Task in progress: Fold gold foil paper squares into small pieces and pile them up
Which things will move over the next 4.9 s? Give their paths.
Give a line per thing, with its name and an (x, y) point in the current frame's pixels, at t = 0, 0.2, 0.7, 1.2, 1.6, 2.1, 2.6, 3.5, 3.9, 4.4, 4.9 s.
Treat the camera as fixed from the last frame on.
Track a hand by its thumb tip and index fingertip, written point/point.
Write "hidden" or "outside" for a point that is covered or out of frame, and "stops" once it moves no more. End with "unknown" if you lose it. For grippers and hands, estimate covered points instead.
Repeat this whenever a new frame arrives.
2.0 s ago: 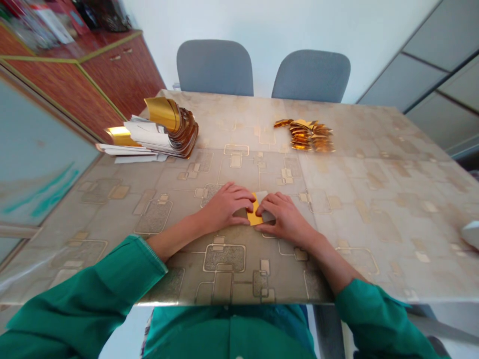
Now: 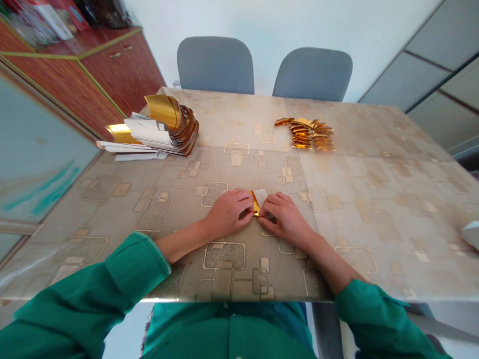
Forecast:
left hand: (252, 211)/(250, 213) (257, 212)/(250, 211) (258, 211)/(249, 209) (258, 211)/(250, 208) (255, 210)/(247, 207) (252, 210)/(253, 209) (250, 220)/(254, 217) (247, 212)/(248, 214) (247, 218)/(252, 214) (246, 221)/(254, 214) (245, 223)/(255, 217)
right hand: (259, 219)/(263, 220) (260, 217)/(264, 220) (259, 216)/(267, 219) (263, 216)/(266, 219) (261, 217)/(261, 218) (261, 216)/(261, 218) (261, 216)/(260, 213) (262, 217)/(259, 218) (260, 213)/(261, 214) (256, 209)/(263, 210) (257, 208)/(263, 209)

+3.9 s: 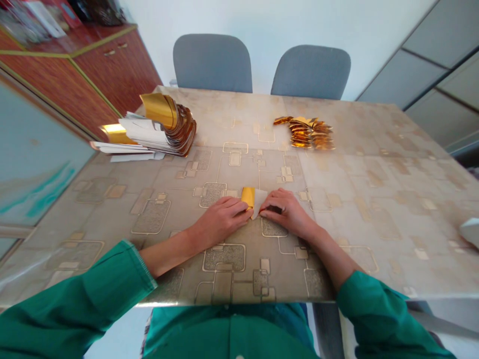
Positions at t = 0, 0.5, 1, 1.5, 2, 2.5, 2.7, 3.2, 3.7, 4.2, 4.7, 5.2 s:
left hand: (246, 219)/(251, 214) (246, 222)/(253, 215) (244, 223)/(255, 217) (244, 225)/(254, 218) (243, 217)/(253, 216) (242, 216)/(248, 213) (239, 208)/(244, 205) (239, 205)/(243, 204) (241, 206)/(246, 203) (243, 208)/(246, 200) (245, 210)/(247, 204) (244, 218)/(247, 206)
right hand: (259, 213)/(261, 214) (256, 210)/(262, 211) (256, 208)/(262, 210) (259, 205)/(267, 201) (265, 206)/(261, 197) (263, 210)/(256, 201) (263, 212)/(256, 204) (260, 219)/(253, 211) (250, 212)/(247, 196) (256, 214)/(251, 197) (252, 215)/(249, 208) (252, 214)/(250, 210)

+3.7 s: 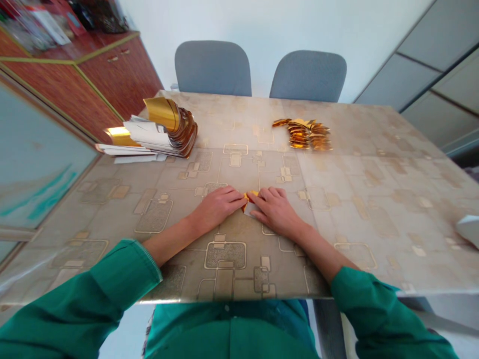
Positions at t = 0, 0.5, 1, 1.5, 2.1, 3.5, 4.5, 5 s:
left hand: (242, 206)/(247, 203) (244, 207)/(247, 199) (245, 210)/(247, 204) (244, 217)/(247, 206) (245, 215)/(251, 208) (250, 214)/(247, 215) (252, 210)/(246, 212) (252, 211)/(247, 211)
right hand: (250, 212)/(248, 196) (256, 213)/(251, 197) (253, 214)/(250, 207) (252, 213)/(251, 210) (256, 203)/(250, 204) (254, 225)/(255, 212) (258, 212)/(257, 212) (258, 212)/(255, 212)

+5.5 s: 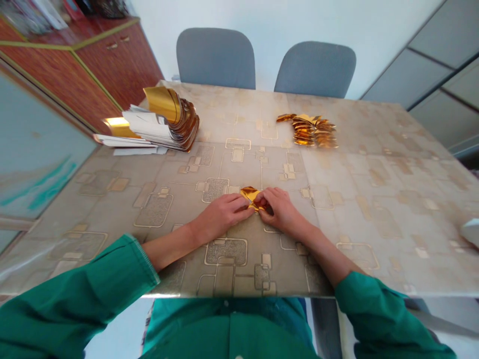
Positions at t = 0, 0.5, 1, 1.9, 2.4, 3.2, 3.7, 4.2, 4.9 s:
gold foil paper piece: (253, 199) (252, 199) (252, 198) (252, 192) (252, 191) (251, 190) (253, 188) (253, 192) (254, 200)
left hand: (248, 215)/(254, 211) (243, 217)/(251, 211) (234, 219)/(251, 215) (254, 208)/(255, 206) (245, 202)/(245, 200) (248, 201)/(246, 193) (243, 198)/(242, 194) (243, 196)/(245, 197) (249, 208)/(248, 207)
right hand: (262, 210)/(258, 206) (263, 210)/(258, 206) (259, 208)/(257, 207) (268, 201)/(254, 200) (262, 204)/(253, 201) (257, 202)/(254, 200) (259, 200)/(258, 202) (254, 210)/(254, 200) (257, 216)/(254, 212)

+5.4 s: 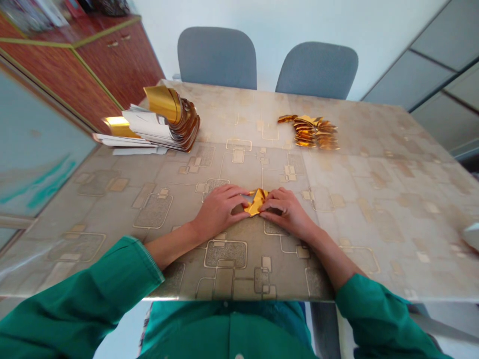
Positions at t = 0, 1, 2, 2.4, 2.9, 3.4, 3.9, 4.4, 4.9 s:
right hand: (260, 213)/(260, 214) (258, 206)/(263, 210) (260, 204)/(267, 205) (257, 211)/(254, 210) (261, 211)/(253, 212) (266, 212)/(257, 214) (282, 200)/(273, 202) (262, 211)/(266, 209) (257, 211)/(263, 212)

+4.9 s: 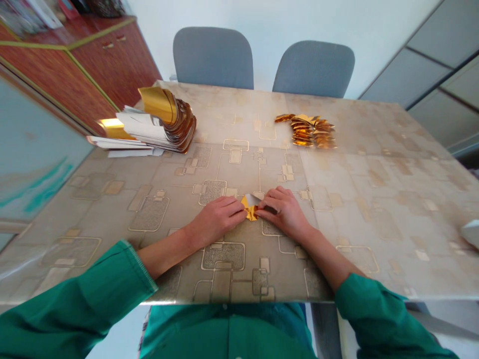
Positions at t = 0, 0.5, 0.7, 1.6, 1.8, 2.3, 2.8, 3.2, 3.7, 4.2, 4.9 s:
gold foil paper piece: (251, 207) (252, 207) (253, 205) (252, 206) (251, 205) (250, 203) (248, 200) (246, 199) (246, 199) (246, 202) (248, 205)
left hand: (244, 216)/(245, 216) (243, 215)/(246, 215) (246, 218)/(258, 214) (245, 217)/(247, 215) (243, 215)/(245, 215) (240, 208)/(248, 208) (243, 209)/(244, 205) (241, 204)/(242, 205) (238, 200)/(234, 201) (239, 208)/(238, 207) (246, 215)/(243, 208)
right hand: (255, 212)/(261, 212) (262, 206)/(268, 207) (262, 204)/(268, 207) (260, 205)/(259, 206) (261, 207)/(257, 205) (263, 209)/(258, 206) (257, 205)/(255, 206) (254, 206)/(253, 207) (257, 200)/(256, 201) (253, 208)/(251, 202) (256, 211)/(250, 198)

